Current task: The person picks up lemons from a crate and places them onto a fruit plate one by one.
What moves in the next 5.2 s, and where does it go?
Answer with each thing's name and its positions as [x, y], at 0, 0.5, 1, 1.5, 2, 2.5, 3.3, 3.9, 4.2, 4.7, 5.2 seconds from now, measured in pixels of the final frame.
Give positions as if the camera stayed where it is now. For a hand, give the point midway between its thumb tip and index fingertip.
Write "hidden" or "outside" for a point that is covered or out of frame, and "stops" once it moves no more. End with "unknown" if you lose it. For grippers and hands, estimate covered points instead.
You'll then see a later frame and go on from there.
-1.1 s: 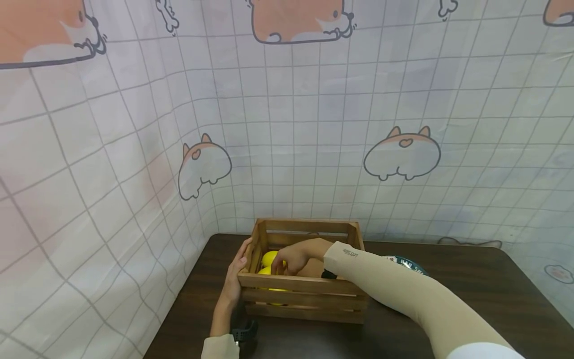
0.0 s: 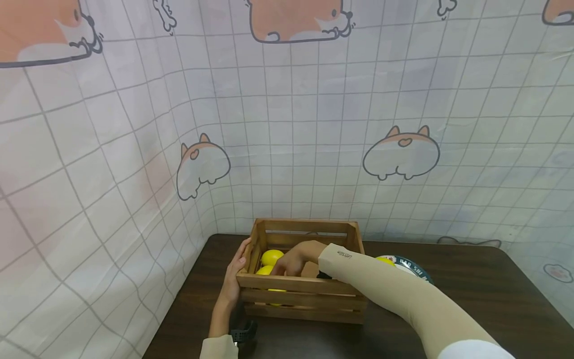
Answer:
yellow lemon: [277, 291] [284, 292] [286, 292] [280, 290] [274, 269] [282, 261] [294, 244] [310, 236] [319, 233] [334, 234] [343, 237]
right hand: [277, 284] [282, 285] [284, 285] [280, 279] [274, 266] [279, 258] [291, 242] [308, 234] [317, 230] [330, 231] [340, 232]

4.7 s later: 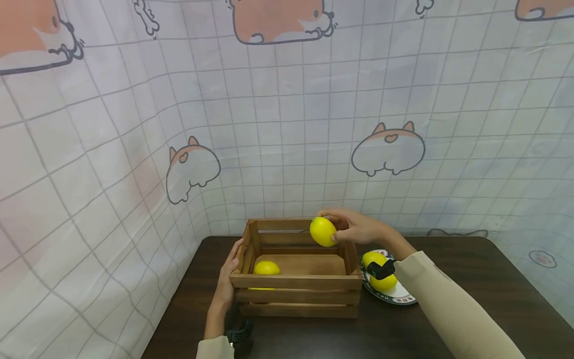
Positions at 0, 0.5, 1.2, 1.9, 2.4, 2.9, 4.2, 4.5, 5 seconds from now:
yellow lemon: [324, 231] [333, 233] [357, 236] [375, 247] [382, 250] [390, 253] [405, 258] [404, 261] [404, 264]
right hand: [320, 228] [330, 228] [355, 231] [375, 241] [381, 244] [387, 248] [402, 253] [400, 255] [400, 258]

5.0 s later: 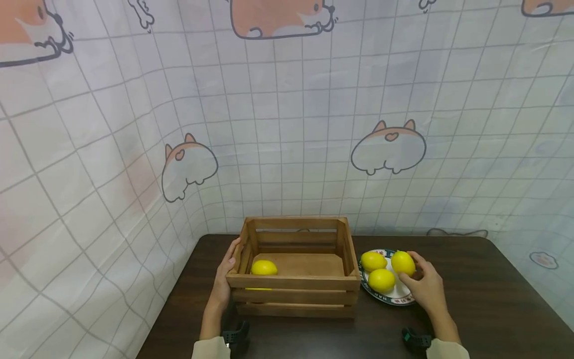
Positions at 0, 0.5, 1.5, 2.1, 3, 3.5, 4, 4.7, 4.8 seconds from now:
right hand: [399, 259] [395, 261] [399, 261] [396, 250] [351, 239] [321, 243] [292, 251] [268, 254] [267, 252]

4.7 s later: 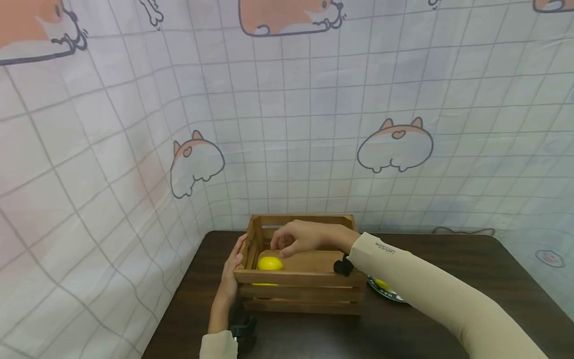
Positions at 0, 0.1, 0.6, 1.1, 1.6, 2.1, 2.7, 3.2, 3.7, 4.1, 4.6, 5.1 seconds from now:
yellow lemon: [270, 265] [270, 265] [270, 265] [270, 265] [270, 265] [270, 265] [269, 265] [271, 267] [272, 268] [273, 267] [273, 260] [275, 247]
right hand: [275, 251] [274, 249] [269, 246] [269, 249] [267, 247] [265, 247] [267, 258] [270, 261] [270, 265] [271, 264] [269, 255] [270, 245]

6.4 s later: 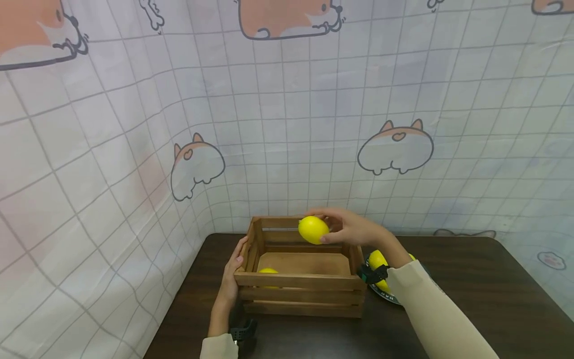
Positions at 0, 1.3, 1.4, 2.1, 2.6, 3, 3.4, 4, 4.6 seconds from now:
yellow lemon: [314, 229] [374, 240] [378, 242] [392, 254] [398, 258] [406, 260] [411, 264] [423, 270] [424, 274]
right hand: [310, 226] [373, 236] [376, 237] [390, 249] [394, 252] [402, 255] [407, 257] [417, 263] [417, 268]

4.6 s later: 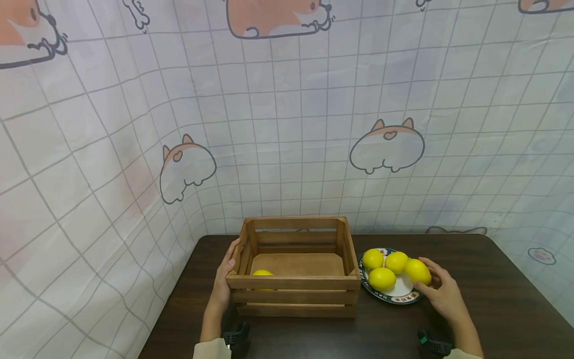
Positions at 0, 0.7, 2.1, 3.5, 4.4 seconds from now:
right hand: [410, 267] [403, 271] [404, 266] [355, 251] [316, 232]

